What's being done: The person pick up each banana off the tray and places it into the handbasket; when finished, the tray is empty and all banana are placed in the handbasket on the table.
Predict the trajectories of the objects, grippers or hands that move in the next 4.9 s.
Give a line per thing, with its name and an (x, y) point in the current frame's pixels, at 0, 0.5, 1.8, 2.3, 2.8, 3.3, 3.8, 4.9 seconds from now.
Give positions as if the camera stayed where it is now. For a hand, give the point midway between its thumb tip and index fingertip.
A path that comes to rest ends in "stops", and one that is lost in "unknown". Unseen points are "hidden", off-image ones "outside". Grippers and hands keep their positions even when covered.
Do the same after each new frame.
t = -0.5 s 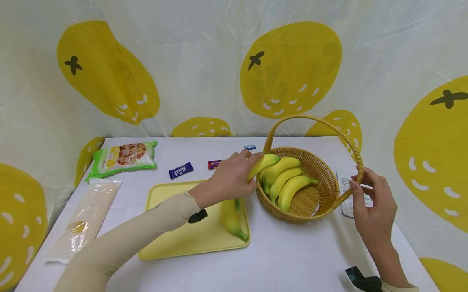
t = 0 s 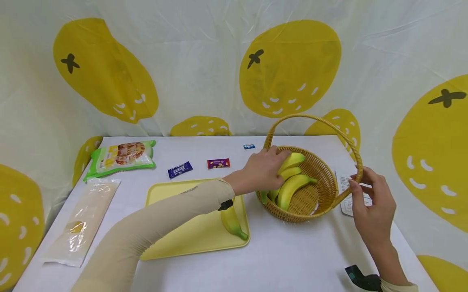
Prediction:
yellow banana: (280, 168) (294, 169) (287, 175) stops
yellow banana: (228, 213) (228, 213) (228, 213) (228, 213) (228, 207) (223, 207) (216, 203) (234, 186)
left hand: (290, 164) (304, 167) (288, 173) (254, 186) (238, 196) (232, 198) (228, 197) (246, 180)

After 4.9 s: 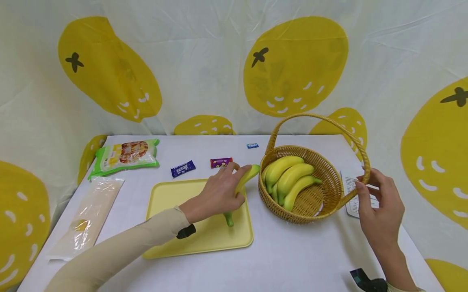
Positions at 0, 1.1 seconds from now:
yellow banana: (237, 187) (298, 183)
left hand: (250, 180) (314, 177)

